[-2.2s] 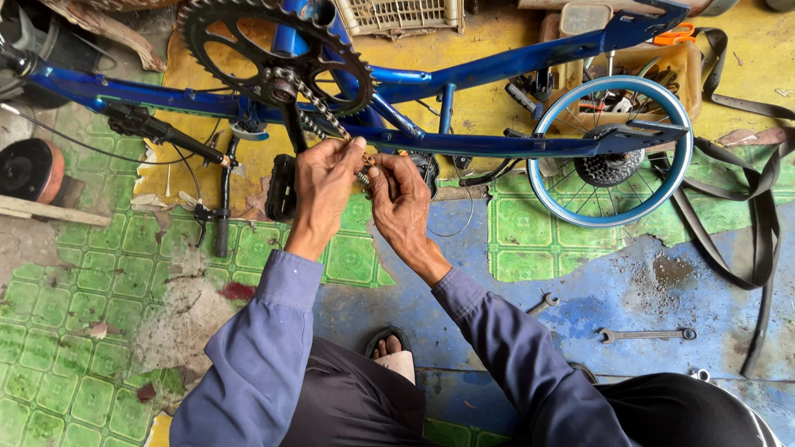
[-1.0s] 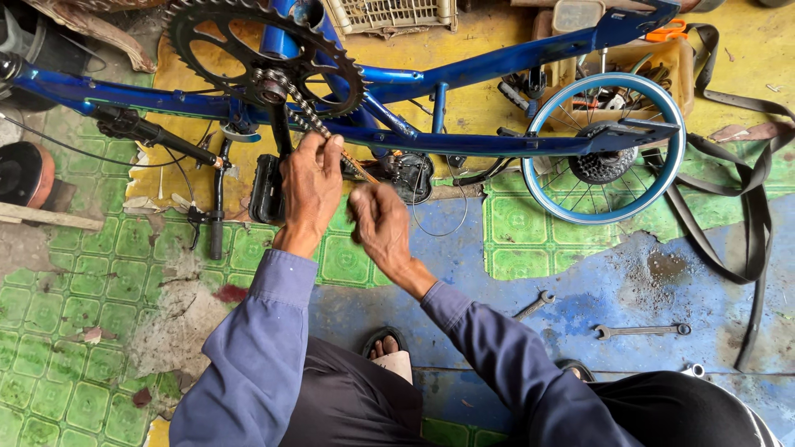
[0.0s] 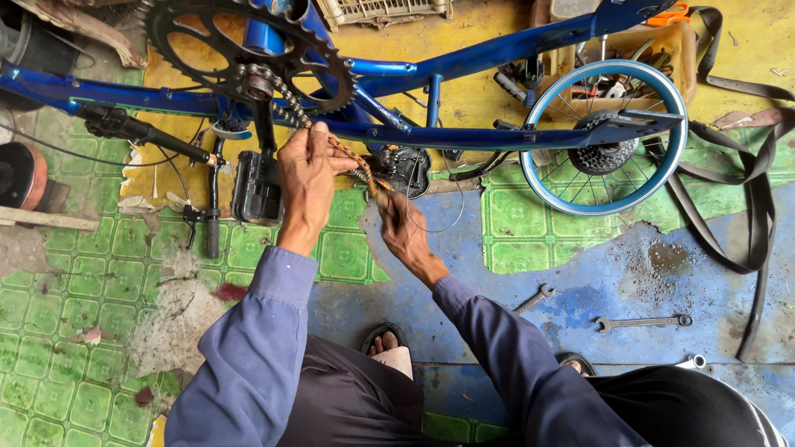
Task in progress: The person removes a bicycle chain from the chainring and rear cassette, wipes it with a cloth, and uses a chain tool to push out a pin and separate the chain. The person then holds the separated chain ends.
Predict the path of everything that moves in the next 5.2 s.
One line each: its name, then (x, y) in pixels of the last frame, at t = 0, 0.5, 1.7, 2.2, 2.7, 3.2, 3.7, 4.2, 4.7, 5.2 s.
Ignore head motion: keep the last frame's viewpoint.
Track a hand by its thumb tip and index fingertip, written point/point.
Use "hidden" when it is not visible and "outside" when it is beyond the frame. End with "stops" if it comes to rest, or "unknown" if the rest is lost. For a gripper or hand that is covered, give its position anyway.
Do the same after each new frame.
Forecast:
rusty bicycle chain: (343, 149) (344, 151) (337, 137) (339, 141) (327, 130) (343, 140) (358, 133) (350, 132) (352, 151) (365, 151)
small brown cloth: (384, 202) (368, 213) (355, 185) (359, 185) (352, 165) (363, 193) (406, 211) (399, 211) (399, 216) (412, 224)
left hand: (319, 123)/(337, 143) (314, 119)/(332, 137) (330, 128)/(343, 135) (327, 133)/(345, 143) (326, 134)/(344, 136) (332, 126)/(352, 135) (318, 116)/(339, 117) (362, 137)/(356, 121) (381, 167)/(382, 171) (354, 140)/(355, 141)
right hand: (382, 205)/(384, 193) (372, 194)/(374, 177) (364, 187)/(373, 154) (372, 183)/(373, 154) (363, 167)/(359, 149) (374, 187)/(382, 152) (407, 194)/(419, 176) (396, 194)/(400, 190) (393, 194)/(393, 189) (398, 198)/(400, 195)

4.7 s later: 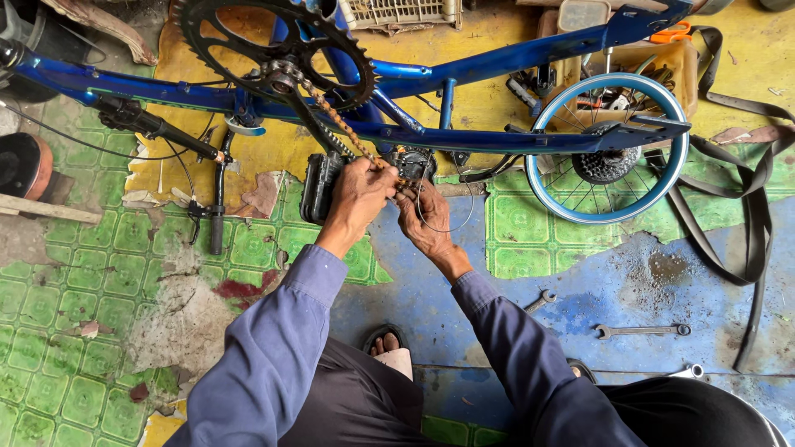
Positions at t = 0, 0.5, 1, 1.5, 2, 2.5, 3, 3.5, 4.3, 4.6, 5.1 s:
rusty bicycle chain: (364, 150) (377, 151) (372, 145) (372, 149) (387, 153) (396, 149) (406, 164) (404, 162) (382, 153) (379, 146) (377, 147)
small brown cloth: (407, 216) (419, 224) (416, 223) (413, 220) (429, 235) (443, 244) (442, 253) (439, 248) (427, 218) (385, 222) (380, 204)
left hand: (392, 166)/(392, 171) (367, 139)/(367, 140) (397, 156)/(398, 173) (394, 158)/(396, 172) (368, 136)/(374, 150) (370, 133)/(377, 147) (391, 134)/(393, 150) (392, 137)/(389, 150) (372, 129)/(380, 152) (361, 124)/(379, 144) (367, 130)/(379, 149)
right hand: (402, 194)/(402, 189) (406, 198)/(408, 196) (409, 190)/(406, 185) (405, 186)/(400, 179) (415, 205)/(409, 196) (426, 209)/(418, 211) (428, 219)/(418, 225) (424, 214)/(418, 216) (427, 187)/(431, 180) (393, 201)/(392, 189) (377, 198)/(401, 161)

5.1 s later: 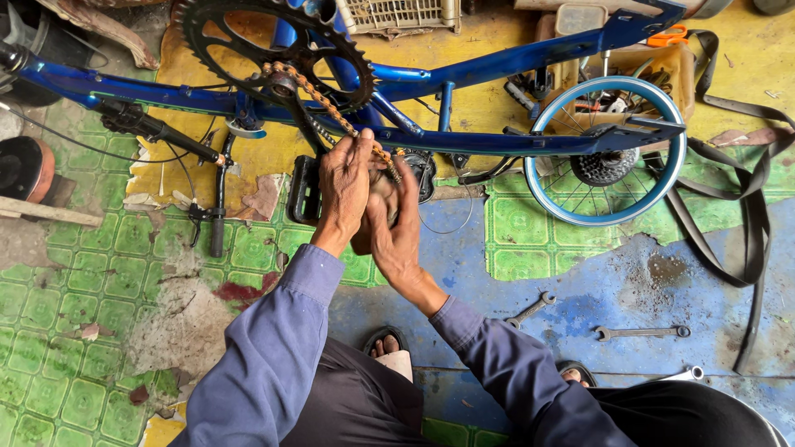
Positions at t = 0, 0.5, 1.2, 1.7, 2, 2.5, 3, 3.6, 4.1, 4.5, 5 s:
rusty bicycle chain: (375, 149) (353, 135) (344, 123) (352, 124) (354, 129) (365, 141) (373, 142) stops
small brown cloth: (378, 205) (381, 161) (362, 152) (376, 162) (377, 171) (370, 208) (421, 259) (431, 258) (427, 259) (430, 253) (420, 258)
left hand: (365, 132)/(378, 151) (370, 137)/(378, 155) (346, 128)/(362, 164) (346, 129)/(370, 125) (345, 130)/(371, 130) (346, 131)/(372, 131) (373, 140)/(377, 137) (384, 137)/(396, 145) (382, 137)/(394, 145) (383, 137)/(392, 143) (365, 135)/(390, 143)
right hand: (375, 199)/(398, 163) (387, 151)/(388, 155) (365, 151)/(365, 124) (384, 168)/(387, 144) (380, 173)/(382, 157) (358, 199)/(360, 187) (413, 250)/(419, 245) (429, 249)/(433, 247) (428, 251)/(432, 247) (429, 240)/(429, 240) (414, 245)/(416, 247)

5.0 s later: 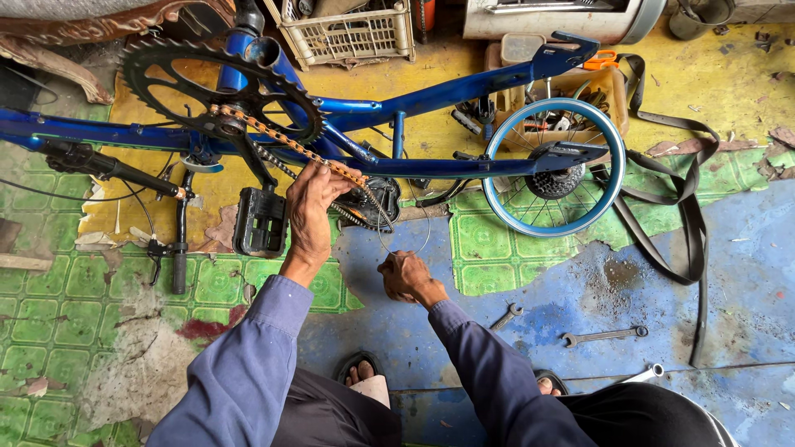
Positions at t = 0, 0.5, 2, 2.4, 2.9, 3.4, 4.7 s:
rusty bicycle chain: (332, 168) (331, 167) (332, 164) (321, 158) (322, 156) (312, 163) (313, 162)
small brown cloth: (390, 279) (387, 280) (358, 275) (345, 224) (365, 225) (353, 226) (360, 225)
left hand: (321, 166)/(347, 172) (321, 170)/(343, 171) (336, 165)/(350, 161) (334, 166)/(342, 156) (310, 159)/(315, 156) (293, 147)/(310, 155) (299, 147)/(313, 166)
right hand: (384, 267)/(385, 268) (382, 273)/(386, 270) (349, 265)/(360, 266) (334, 210)/(342, 189) (353, 180)/(355, 166) (328, 184)/(325, 174) (328, 174)/(328, 178)

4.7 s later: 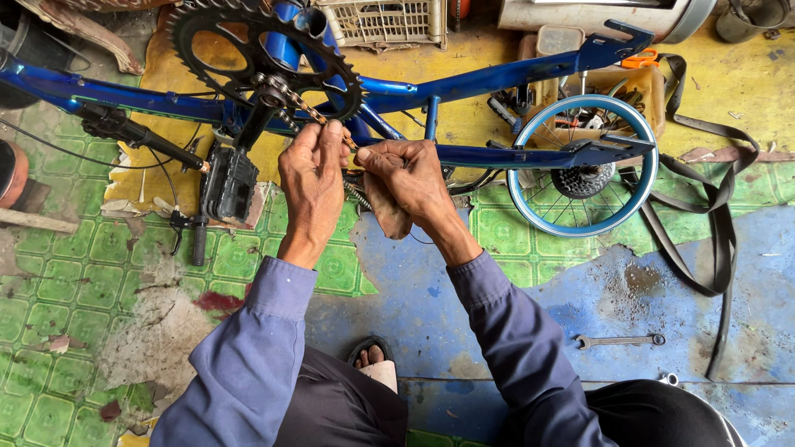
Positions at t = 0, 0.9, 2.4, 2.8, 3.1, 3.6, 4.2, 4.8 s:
small brown cloth: (388, 207) (389, 211) (375, 196) (383, 200) stops
left hand: (336, 123)/(346, 144) (356, 135)/(346, 153) (355, 153)/(352, 153) (354, 164)/(365, 156) (325, 122)/(325, 135) (323, 117)/(333, 140) (335, 123)/(343, 141) (343, 128)/(344, 147)
right hand: (361, 153)/(360, 158) (368, 161)/(359, 163) (369, 131)/(373, 136) (359, 142)/(360, 129) (357, 151)/(361, 149) (356, 153)/(355, 149) (360, 151)/(357, 145) (360, 154)/(360, 153)

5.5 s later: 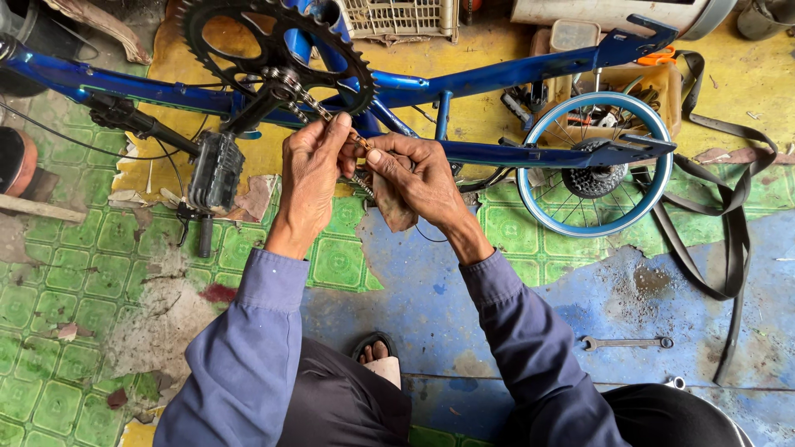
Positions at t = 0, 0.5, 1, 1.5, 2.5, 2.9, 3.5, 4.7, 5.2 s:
rusty bicycle chain: (355, 138) (359, 144) (364, 146) (366, 140) (357, 142) (353, 137) (367, 142) (381, 163) hidden
small brown cloth: (394, 202) (403, 208) (404, 208) (402, 198) (395, 206) (395, 207) (404, 206) (375, 250) (428, 284)
black chainring with crank and pedal: (278, 62) (278, 64) (278, 64) (278, 62) (276, 63) (276, 64) (274, 60) (335, 96) hidden
left hand: (344, 117)/(354, 138) (340, 115)/(351, 139) (364, 131)/(360, 153) (357, 122)/(359, 138) (358, 124)/(349, 154) (361, 125)/(349, 148) (356, 124)/(363, 135) (353, 145)/(350, 146) unknown
right hand: (371, 156)/(363, 153) (372, 167)/(371, 170) (380, 160)/(374, 162) (377, 149)/(377, 149) (368, 150)/(366, 161) (365, 151)/(365, 159) (383, 160)/(371, 163) (363, 252)/(378, 247) (375, 267)/(378, 267)

